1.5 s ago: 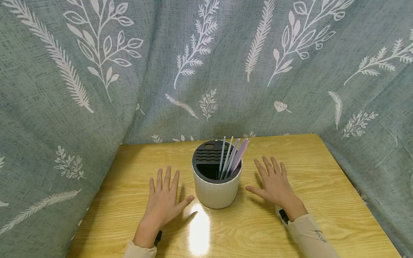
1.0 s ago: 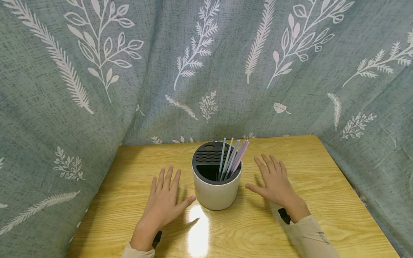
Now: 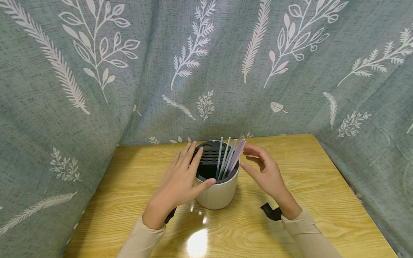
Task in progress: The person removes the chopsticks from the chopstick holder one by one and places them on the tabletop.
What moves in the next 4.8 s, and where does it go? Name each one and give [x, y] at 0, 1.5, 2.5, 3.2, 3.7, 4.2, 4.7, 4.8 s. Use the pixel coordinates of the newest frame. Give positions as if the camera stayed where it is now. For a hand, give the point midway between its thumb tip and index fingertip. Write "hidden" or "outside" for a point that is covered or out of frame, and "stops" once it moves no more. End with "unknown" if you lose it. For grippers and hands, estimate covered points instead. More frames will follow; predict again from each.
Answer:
pink chopstick: [237, 157] [277, 120] [253, 176] [249, 177] stops
pink chopstick: [236, 156] [236, 156] [236, 156] [236, 156] [236, 156] [238, 154] [268, 126] [272, 129]
right hand: [237, 155] [282, 107] [244, 156] [243, 148] [236, 156] [235, 153] [271, 115] [273, 115]

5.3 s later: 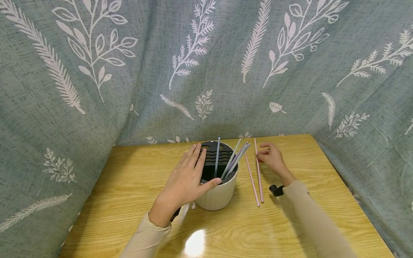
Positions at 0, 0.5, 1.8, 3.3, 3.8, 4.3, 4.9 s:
pink chopstick: [259, 171] [254, 177] stops
purple chopstick: [236, 160] [236, 160] [236, 158] [257, 171] [255, 176] stops
right hand: [252, 149] [244, 156] [237, 153] [250, 148] [247, 153] [242, 148] [236, 153]

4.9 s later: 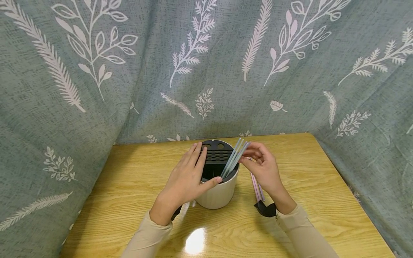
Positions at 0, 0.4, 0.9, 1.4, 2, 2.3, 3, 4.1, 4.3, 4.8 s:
purple chopstick: [239, 157] [254, 142] [272, 143] [262, 165] [257, 172] stops
blue chopstick: hidden hidden hidden hidden [235, 161] [235, 161] [235, 159] [277, 138] [272, 153] [261, 170]
right hand: [237, 152] [260, 130] [278, 119] [256, 142] [248, 151] [249, 151] [237, 152] [285, 117] [270, 130] [254, 147]

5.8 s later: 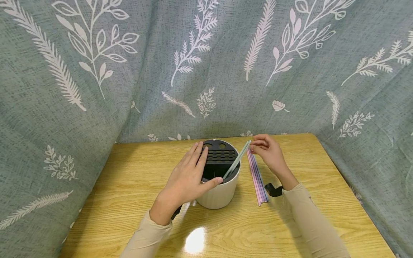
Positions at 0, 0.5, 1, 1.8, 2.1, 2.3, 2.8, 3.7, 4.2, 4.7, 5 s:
blue chopstick: [237, 161] [237, 161] [241, 157] [278, 146] [270, 163] [266, 169] [262, 174] [262, 177] stops
pale green chopstick: hidden hidden hidden [236, 158] [236, 158] [236, 158] [236, 158] [236, 158] [236, 158] [245, 152] [269, 137]
right hand: [245, 143] [236, 155] [238, 152] [277, 126] [263, 142] [258, 147] [252, 151] [248, 148] [237, 153] [248, 141] [280, 124]

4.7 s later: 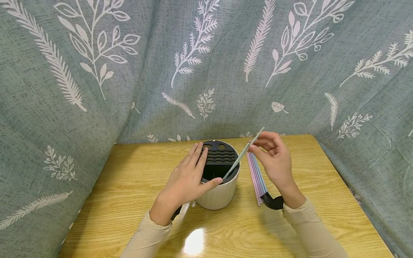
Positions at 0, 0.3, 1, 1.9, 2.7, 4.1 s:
pale green chopstick: [245, 153] [269, 137] [279, 164] [263, 173] stops
pale green chopstick: [237, 161] [237, 161] [237, 161] [237, 161] [237, 161] [285, 138]
right hand: [248, 142] [280, 124] [275, 138] [254, 152] [247, 147] [296, 117]

